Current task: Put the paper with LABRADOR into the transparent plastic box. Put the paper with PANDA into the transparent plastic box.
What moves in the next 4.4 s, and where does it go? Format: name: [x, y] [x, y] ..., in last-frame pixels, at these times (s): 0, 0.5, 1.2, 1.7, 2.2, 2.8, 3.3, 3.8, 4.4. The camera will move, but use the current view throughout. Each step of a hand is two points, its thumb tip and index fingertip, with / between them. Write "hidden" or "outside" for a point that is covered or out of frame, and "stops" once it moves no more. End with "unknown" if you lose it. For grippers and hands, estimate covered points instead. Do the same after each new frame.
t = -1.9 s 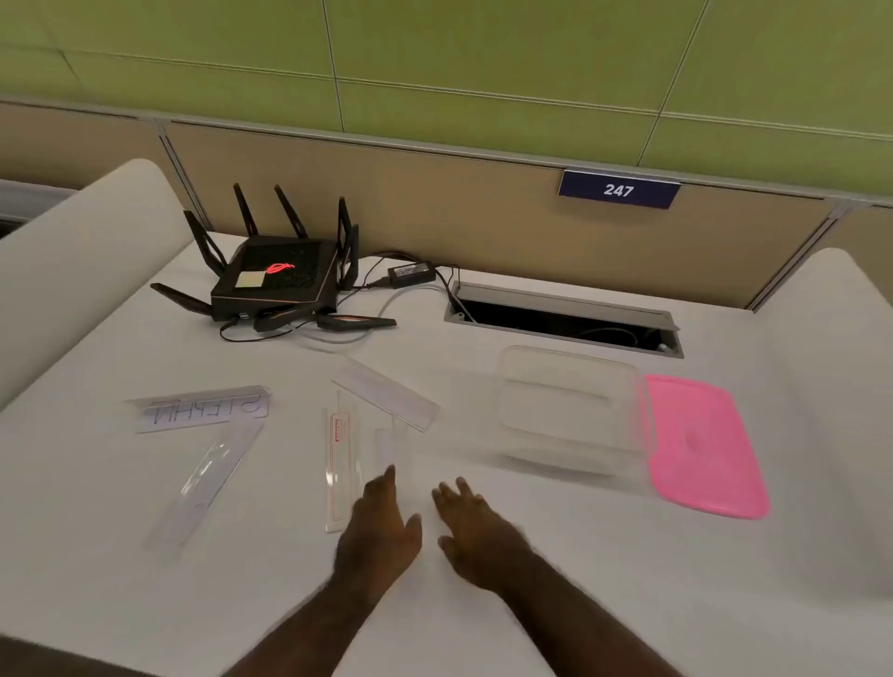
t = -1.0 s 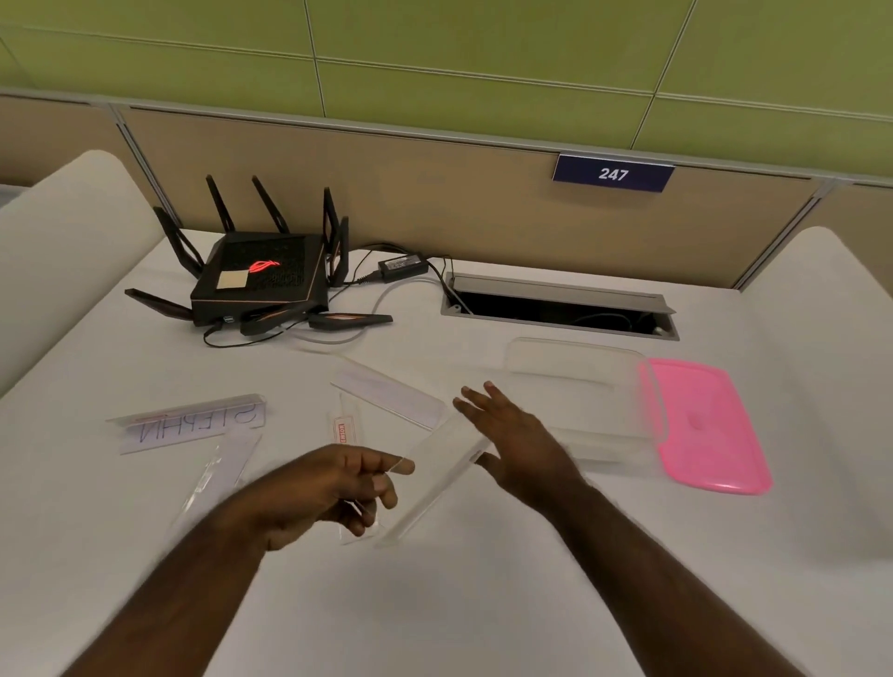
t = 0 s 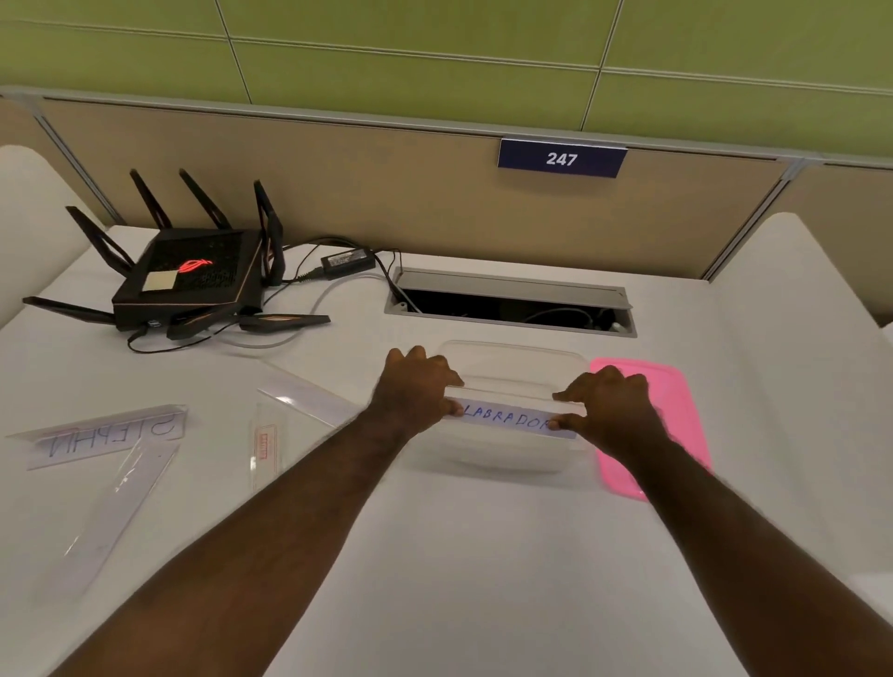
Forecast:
paper sign reading LABRADOR: [511, 415] [503, 439] stops
paper sign reading PANDA: [265, 449] [265, 449] [263, 460] [262, 468] [267, 485] [399, 392] [510, 378] [506, 404] [503, 409]
left hand: [465, 406]/[460, 377] [455, 424]/[450, 403] [319, 442]/[319, 413] [265, 512]/[257, 500] [211, 491]/[238, 476] [326, 406]/[329, 368] [453, 372]/[452, 347] [446, 392]/[445, 393] [440, 369]/[454, 360]
right hand: [548, 423]/[559, 395] [546, 441]/[558, 416] [414, 402]/[401, 386] [299, 520]/[274, 466] [321, 449]/[280, 402] [445, 393]/[440, 355] [545, 389]/[555, 363] [549, 408]/[561, 396] [528, 374]/[533, 365]

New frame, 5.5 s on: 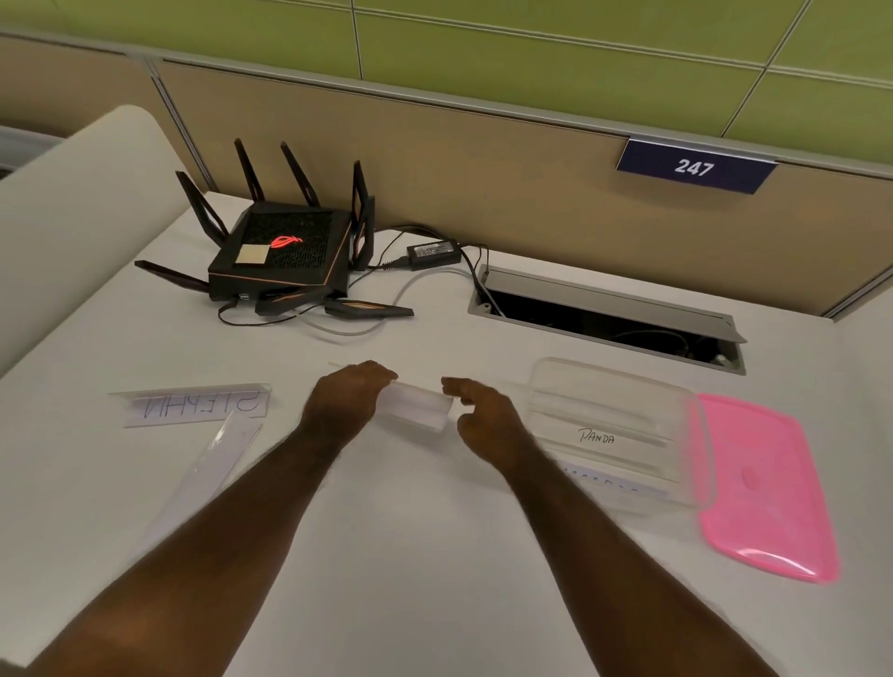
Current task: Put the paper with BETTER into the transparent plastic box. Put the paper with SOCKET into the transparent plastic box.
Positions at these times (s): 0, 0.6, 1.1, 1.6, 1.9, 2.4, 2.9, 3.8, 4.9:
paper sign reading BETTER: [405, 402] [451, 347] [610, 380] [626, 424] [607, 434] [599, 441] stops
paper sign reading SOCKET: [204, 475] [204, 475] [204, 475] [204, 475] [204, 475] [204, 475] [204, 475] [212, 482] [563, 416]
left hand: [374, 386]/[389, 376] [443, 353]/[444, 333] [535, 351]/[536, 331] [566, 420]/[560, 388] [549, 407]/[547, 397] [520, 386]/[533, 371] [314, 478]/[281, 434] [172, 522]/[184, 499] [502, 407]/[502, 375]
right hand: [474, 424]/[448, 382] [488, 403]/[480, 377] [647, 417]/[636, 393] [656, 441]/[667, 407] [645, 450]/[658, 428] [649, 410]/[645, 388] [442, 421]/[444, 367] [253, 498]/[232, 437] [617, 427]/[612, 389]

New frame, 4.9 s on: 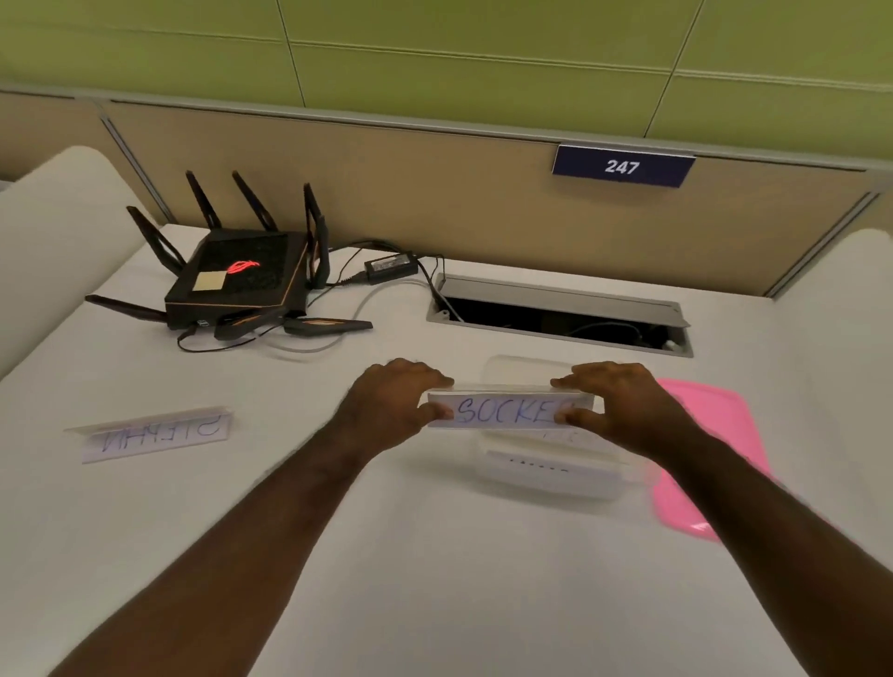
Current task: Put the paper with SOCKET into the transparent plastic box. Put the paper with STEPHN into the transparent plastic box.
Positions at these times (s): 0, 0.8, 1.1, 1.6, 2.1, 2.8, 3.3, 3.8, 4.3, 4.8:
paper sign reading SOCKET: [509, 409] [561, 426] [570, 426] stops
paper sign reading STEPHN: [155, 436] [155, 436] [155, 436] [155, 436] [155, 436] [159, 437] [198, 406] [352, 340] [571, 371] [562, 425]
left hand: [448, 405]/[448, 375] [505, 411]/[498, 401] [514, 399]/[515, 388] [377, 434]/[368, 391] [228, 453]/[185, 406] [112, 459]/[124, 446] [153, 405]/[164, 404] [340, 347]/[349, 337] [493, 316]/[509, 324] [514, 426]/[514, 401]
right hand: [558, 414]/[554, 379] [600, 438]/[614, 422] [595, 416]/[605, 396] [474, 405]/[480, 348] [298, 457]/[310, 394] [193, 467]/[211, 405] [283, 451]/[288, 380] [376, 397]/[369, 378] [602, 422]/[593, 398] [599, 447]/[602, 410]

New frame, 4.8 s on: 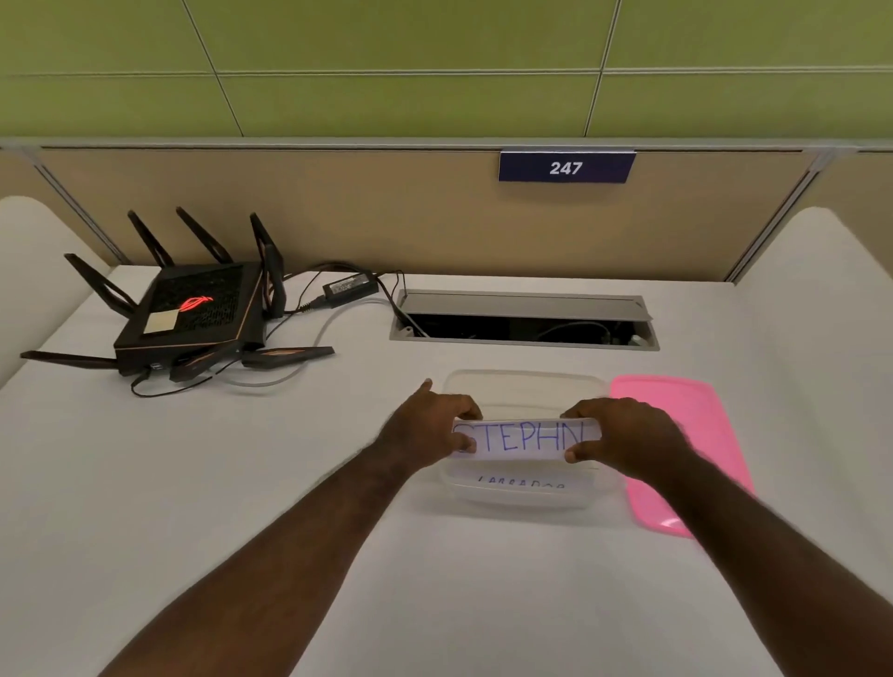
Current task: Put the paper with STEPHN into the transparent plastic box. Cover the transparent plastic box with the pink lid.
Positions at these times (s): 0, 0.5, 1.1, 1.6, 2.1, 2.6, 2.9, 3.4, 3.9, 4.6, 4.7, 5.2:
paper sign reading STEPHN: [525, 437] [518, 465] [519, 473] stops
pink plastic lid: [684, 447] [684, 447] [684, 447] [684, 447] [692, 441] [617, 413] [531, 427] [520, 423] stops
left hand: [476, 443]/[475, 417] [471, 467]/[475, 436] [573, 424]/[565, 410] [646, 523]/[640, 522] [691, 525]/[686, 514] [560, 429]/[562, 432] [453, 440]/[457, 451] [440, 424]/[428, 419] [442, 418]/[449, 375] [452, 443]/[448, 375] [453, 450]/[450, 372] [450, 458]/[457, 359]
right hand: [564, 457]/[565, 417] [562, 482]/[568, 443] [675, 414]/[675, 397] [741, 496]/[769, 477] [789, 479]/[787, 496] [694, 419]/[716, 401] [600, 413]/[622, 398] [585, 409]/[613, 397] [579, 410]/[609, 377] [573, 438]/[595, 384] [571, 441]/[592, 378] [565, 457]/[582, 370]

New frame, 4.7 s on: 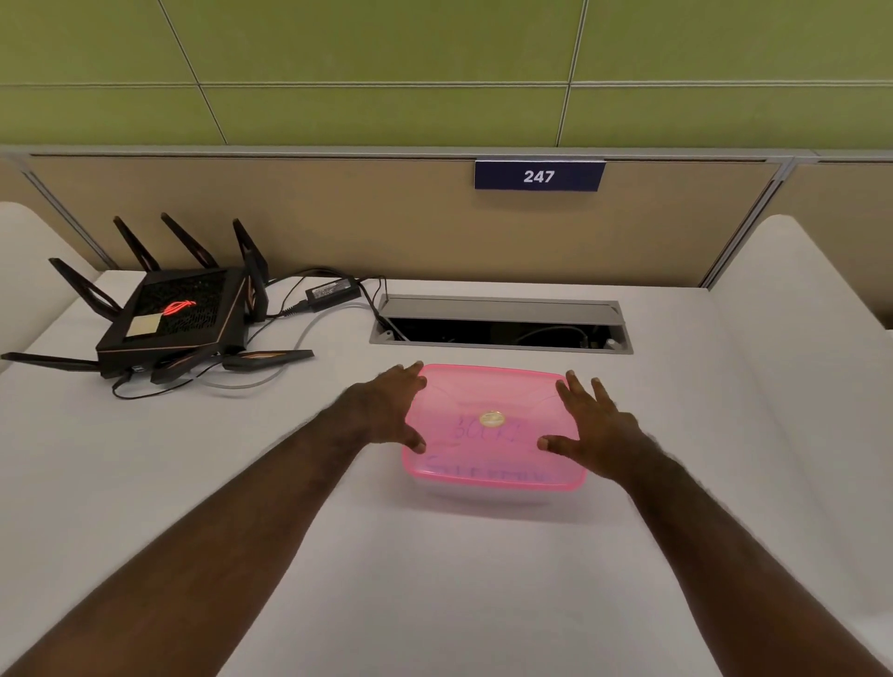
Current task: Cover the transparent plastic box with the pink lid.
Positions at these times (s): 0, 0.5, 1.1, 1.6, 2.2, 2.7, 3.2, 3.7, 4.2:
paper sign reading SOCKET: [491, 430] [491, 430] [491, 430] [491, 430] [491, 430] [491, 430] [475, 436] [369, 498] [276, 576]
paper sign reading STEPHN: [488, 470] [488, 470] [488, 470] [488, 470] [488, 470] [488, 470] [491, 467] [426, 514] hidden
pink plastic lid: [493, 424] [494, 426] [496, 426] [494, 428] [497, 427] [495, 426] [496, 425] [429, 465] [379, 536]
transparent plastic box: [493, 445] [493, 445] [493, 445] [493, 445] [493, 445] [490, 441] [492, 444] [419, 488] [365, 553]
left hand: [422, 449]/[422, 373] [418, 458]/[429, 361] [435, 431]/[428, 363] [426, 376]/[422, 382] [423, 378]/[419, 386] [415, 445]/[411, 448] [413, 452]/[409, 464] [327, 506]/[329, 519] [262, 595]/[259, 609]
right hand: [537, 441]/[560, 380] [531, 456]/[552, 372] [493, 388]/[512, 364] [423, 361]/[450, 381] [427, 364]/[450, 376] [555, 416]/[585, 403] [574, 465]/[575, 475] [509, 512]/[512, 519] [457, 591]/[463, 593]

